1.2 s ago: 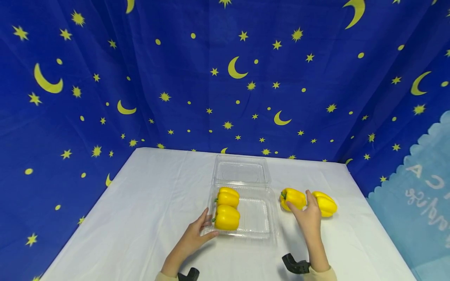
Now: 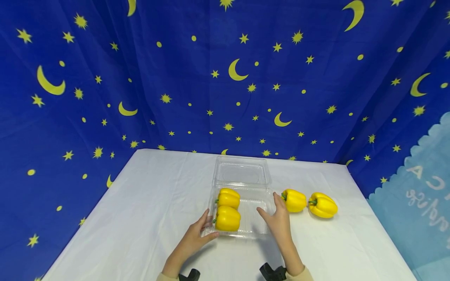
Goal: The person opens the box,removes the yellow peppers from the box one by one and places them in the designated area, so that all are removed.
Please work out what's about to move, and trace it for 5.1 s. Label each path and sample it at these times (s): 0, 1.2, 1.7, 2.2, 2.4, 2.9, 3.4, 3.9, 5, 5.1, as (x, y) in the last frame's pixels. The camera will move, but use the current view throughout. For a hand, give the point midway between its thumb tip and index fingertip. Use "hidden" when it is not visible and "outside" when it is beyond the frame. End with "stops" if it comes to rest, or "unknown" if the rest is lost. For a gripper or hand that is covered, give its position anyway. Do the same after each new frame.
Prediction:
yellow bell pepper: (228, 219) (228, 219) (228, 219) (228, 218) (227, 217) (227, 217) (228, 215) (231, 212) (252, 205) (255, 204)
right hand: (266, 201) (236, 209) (229, 210) (222, 216) (221, 218) (222, 219) (224, 214) (227, 210) (250, 203) (253, 202)

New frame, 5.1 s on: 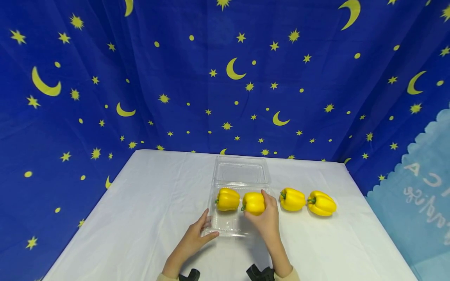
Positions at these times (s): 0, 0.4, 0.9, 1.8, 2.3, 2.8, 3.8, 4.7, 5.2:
yellow bell pepper: (254, 203) (265, 201) (275, 201) (284, 202) (290, 204) (293, 207) (295, 212) (293, 218) (292, 219)
right hand: (252, 202) (264, 200) (274, 199) (283, 200) (289, 203) (292, 205) (295, 211) (293, 216) (292, 217)

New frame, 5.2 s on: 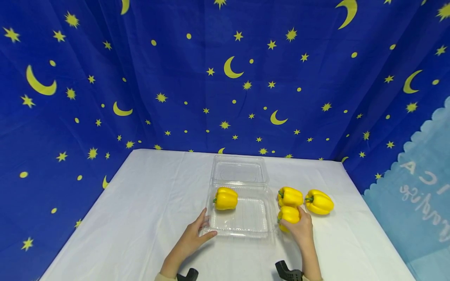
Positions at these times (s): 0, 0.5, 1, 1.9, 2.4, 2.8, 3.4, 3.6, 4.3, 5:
right hand: (290, 215) (291, 215) (295, 210) (276, 201) (260, 198) (255, 198) (243, 197) (239, 198) (228, 197) (222, 197)

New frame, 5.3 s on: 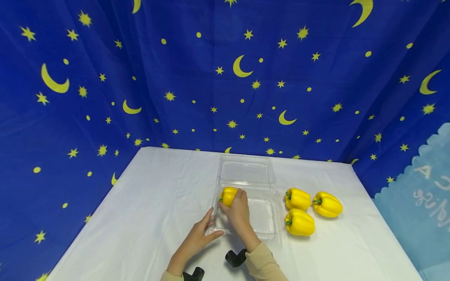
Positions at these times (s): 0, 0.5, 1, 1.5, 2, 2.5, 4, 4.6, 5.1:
yellow bell pepper: (231, 197) (231, 196) (232, 197) (235, 199) (239, 198) (248, 197) (278, 198) (288, 198) (298, 199)
right hand: (227, 197) (229, 196) (232, 197) (235, 198) (241, 197) (249, 195) (279, 197) (289, 198) (300, 200)

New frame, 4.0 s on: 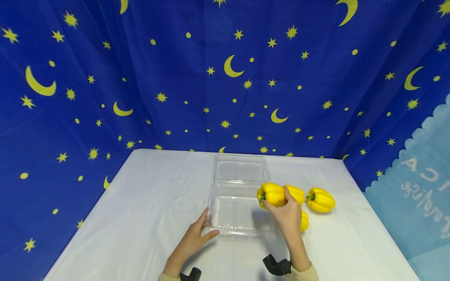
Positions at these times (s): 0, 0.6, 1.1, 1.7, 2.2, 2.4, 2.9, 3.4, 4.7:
yellow bell pepper: (272, 195) (282, 195) (292, 196) (306, 197) (315, 199) (318, 200) (322, 206) (323, 210) (324, 220)
right hand: (273, 195) (283, 195) (294, 196) (309, 197) (318, 200) (320, 201) (325, 206) (327, 210) (330, 221)

